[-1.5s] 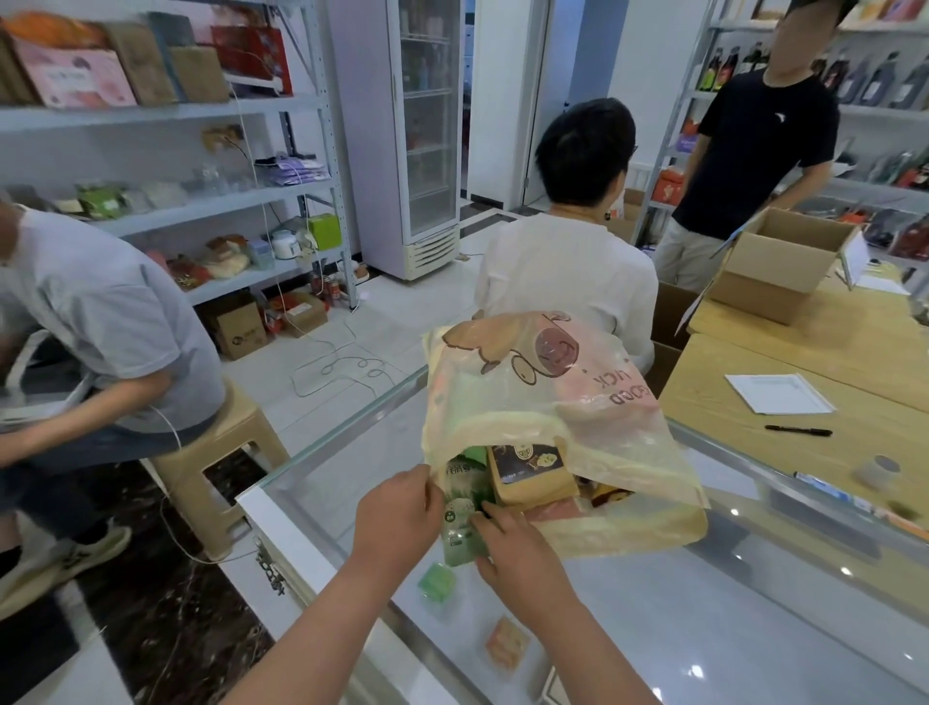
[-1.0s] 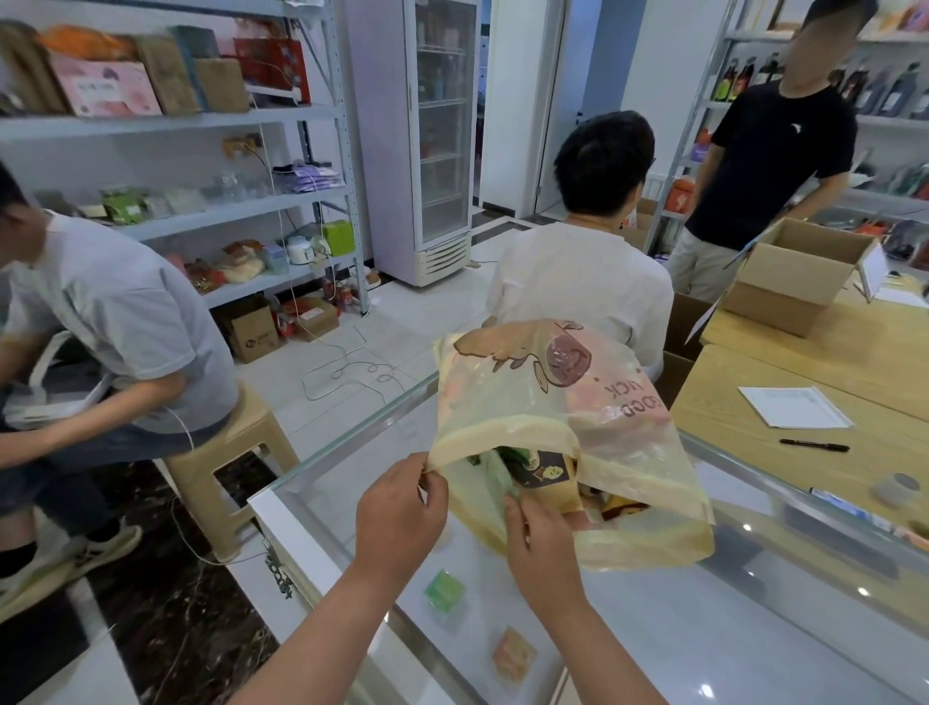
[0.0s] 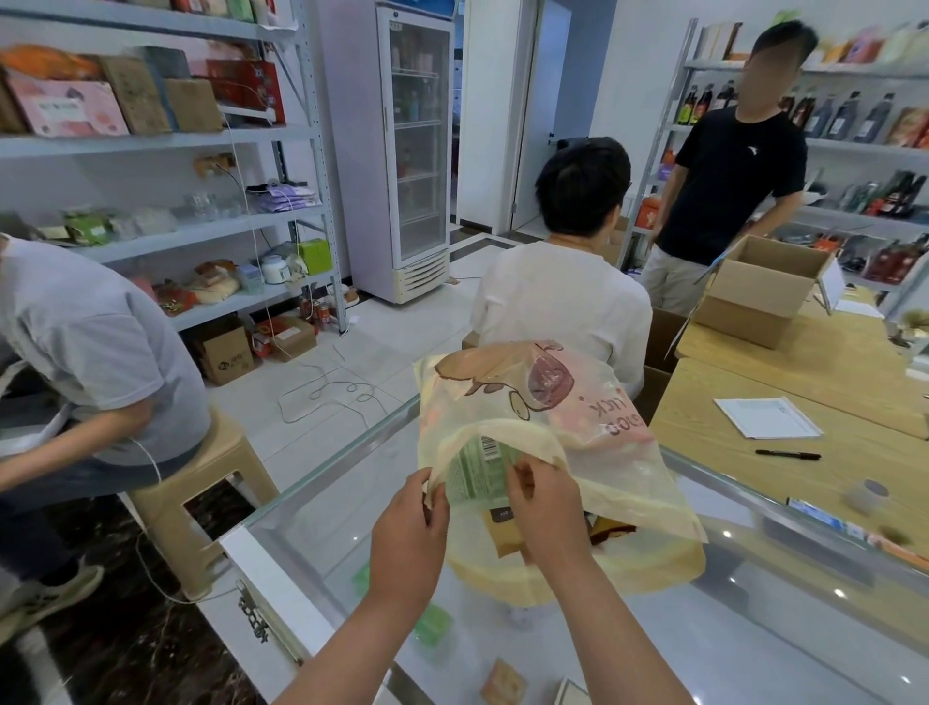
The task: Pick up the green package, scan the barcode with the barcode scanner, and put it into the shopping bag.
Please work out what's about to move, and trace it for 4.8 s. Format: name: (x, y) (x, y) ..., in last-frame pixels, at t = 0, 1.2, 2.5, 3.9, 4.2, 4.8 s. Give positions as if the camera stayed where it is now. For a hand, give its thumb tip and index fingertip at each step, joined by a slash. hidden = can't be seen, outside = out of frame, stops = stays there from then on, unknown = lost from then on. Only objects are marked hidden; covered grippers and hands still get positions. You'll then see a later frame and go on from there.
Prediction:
yellow plastic shopping bag: (555, 462) (558, 474) (565, 411) (560, 470) (562, 489) (552, 489)
green snack package: (482, 472) (478, 471) (478, 471) (478, 471) (478, 471) (655, 660)
red snack pouch: hidden hidden (527, 605) (527, 605) (527, 605) (567, 669)
left hand: (441, 484)/(441, 474) (415, 492)/(419, 517) (397, 276)/(425, 278) (423, 451)/(435, 440) (412, 526)/(415, 527) outside/(539, 639)
right hand: (514, 465)/(512, 470) (719, 518)/(691, 497) (793, 349)/(765, 335) (741, 496)/(741, 490) (734, 539)/(753, 510) (668, 625)/(695, 629)

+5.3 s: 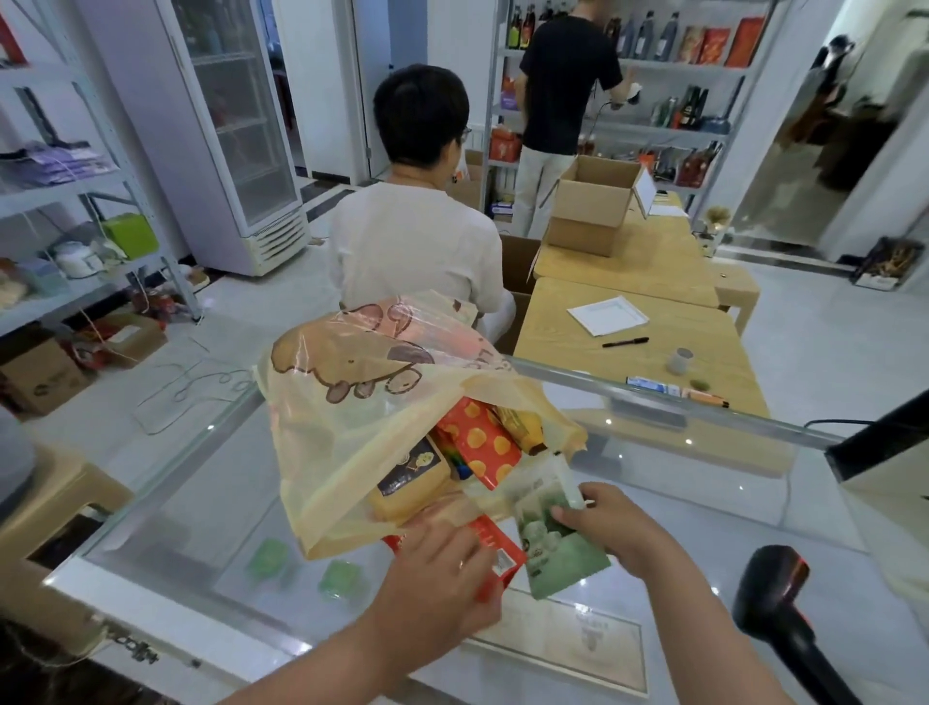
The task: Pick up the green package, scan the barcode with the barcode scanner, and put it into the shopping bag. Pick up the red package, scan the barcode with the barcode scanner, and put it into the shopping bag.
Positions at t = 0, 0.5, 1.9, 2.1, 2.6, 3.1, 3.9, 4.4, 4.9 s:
yellow plastic shopping bag: (406, 419) (421, 398) (411, 434) stops
green snack package: (552, 526) (418, 457) (325, 529) stops
red snack pouch: (482, 549) (452, 566) (496, 586) (539, 577) (639, 556) (674, 551) (680, 480) stops
black barcode scanner: (781, 613) (781, 613) (781, 613) (781, 613) (781, 613) (781, 603) (845, 637) (841, 636) (848, 639)
left hand: (494, 577)/(485, 552) (347, 391)/(366, 356) (501, 531)/(486, 546) (536, 572)/(512, 605) (620, 548)/(585, 537) (696, 599)/(657, 544) (703, 533)/(682, 498) (693, 521)/(669, 496) (689, 522)/(664, 497)
right hand: (549, 510)/(557, 506) (423, 435)/(414, 415) (487, 639)/(476, 547) (560, 660)/(541, 557) (643, 633)/(648, 563) (809, 619)/(798, 597) (835, 638)/(857, 658) (830, 642)/(836, 655) (834, 643)/(840, 654)

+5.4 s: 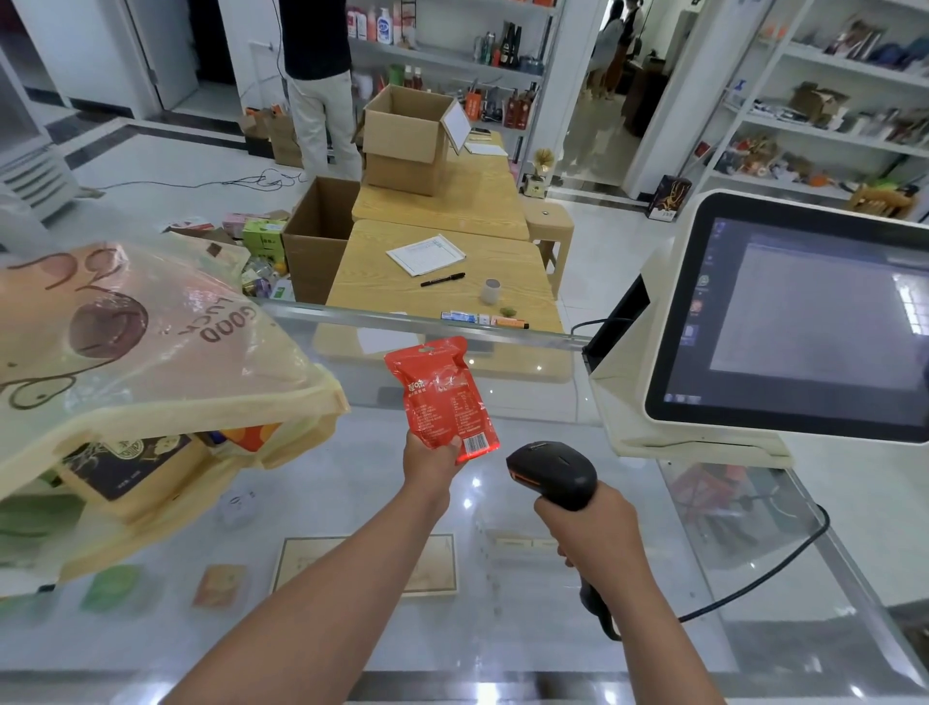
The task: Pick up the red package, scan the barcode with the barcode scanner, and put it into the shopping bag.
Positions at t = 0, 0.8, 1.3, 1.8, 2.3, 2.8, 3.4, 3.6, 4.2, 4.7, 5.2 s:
yellow plastic shopping bag: (151, 404) (151, 404) (151, 404) (151, 404) (151, 404) (151, 404) (151, 404) (123, 389) (101, 381) (85, 380) (91, 381)
red snack pouch: (443, 400) (442, 401) (444, 401) (443, 400) (443, 401) (447, 402) (307, 436) (237, 529) (57, 431) (51, 391) (47, 356)
black barcode scanner: (563, 497) (571, 498) (563, 498) (555, 501) (547, 489) (530, 476) (520, 475) (520, 475) (520, 475) hidden hidden
left hand: (460, 431)/(439, 415) (459, 432)/(439, 416) (460, 430)/(439, 415) (460, 431)/(440, 416) (460, 431)/(441, 415) (456, 438)/(441, 414) (270, 439)/(277, 439) (77, 423)/(139, 451) outside outside outside
right hand: (546, 501)/(551, 509) (555, 505)/(561, 511) (549, 509)/(554, 514) (543, 518)/(545, 520) (525, 516)/(542, 488) (498, 488)/(559, 426) (313, 456)/(313, 426) (255, 540)/(246, 499) (74, 389)/(97, 372) outside (48, 389)/(64, 388)

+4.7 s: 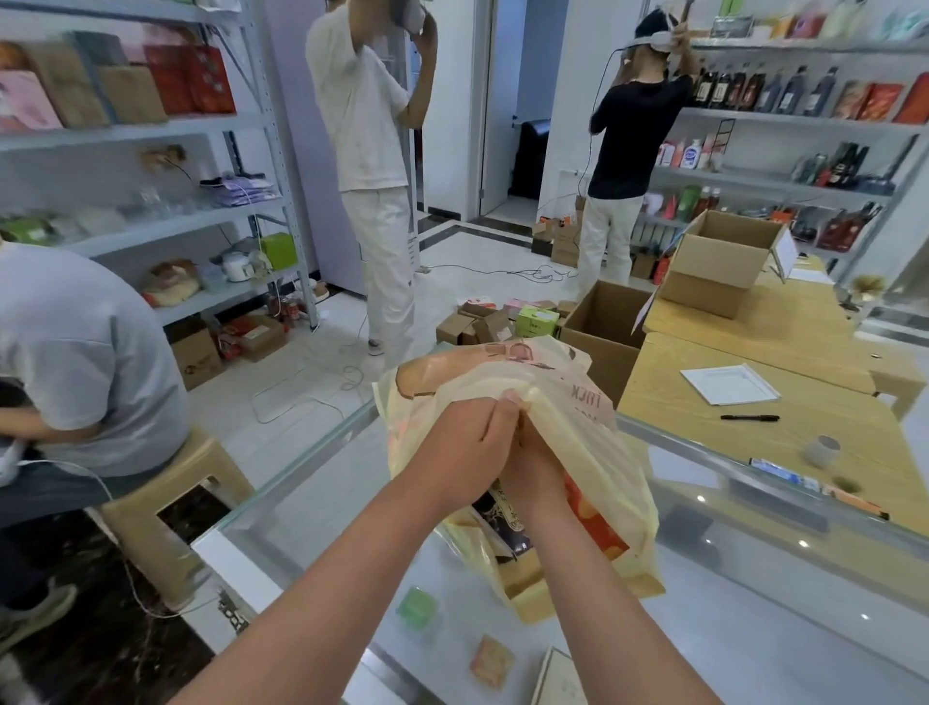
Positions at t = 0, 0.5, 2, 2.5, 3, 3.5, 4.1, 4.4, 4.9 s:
yellow plastic shopping bag: (520, 458) (526, 461) (519, 482) (515, 384) (520, 378) (519, 402) (527, 385) stops
red snack pouch: (530, 472) (521, 439) (493, 450) (493, 450) hidden hidden hidden hidden hidden
left hand: (513, 385)/(497, 445) (507, 387)/(493, 446) (382, 508)/(402, 494) (328, 340)/(355, 321) (363, 226)/(361, 219) (385, 253)/(377, 242) (365, 219)/(375, 234) (374, 237)/(394, 239) (393, 228)/(397, 233)
right hand: (504, 410)/(488, 415) (499, 458)/(498, 456) (688, 521)/(659, 500) (711, 383)/(688, 358) (706, 257)/(694, 243) (711, 283)/(690, 259) (725, 265)/(709, 240) (721, 280)/(712, 260) (726, 255)/(732, 264)

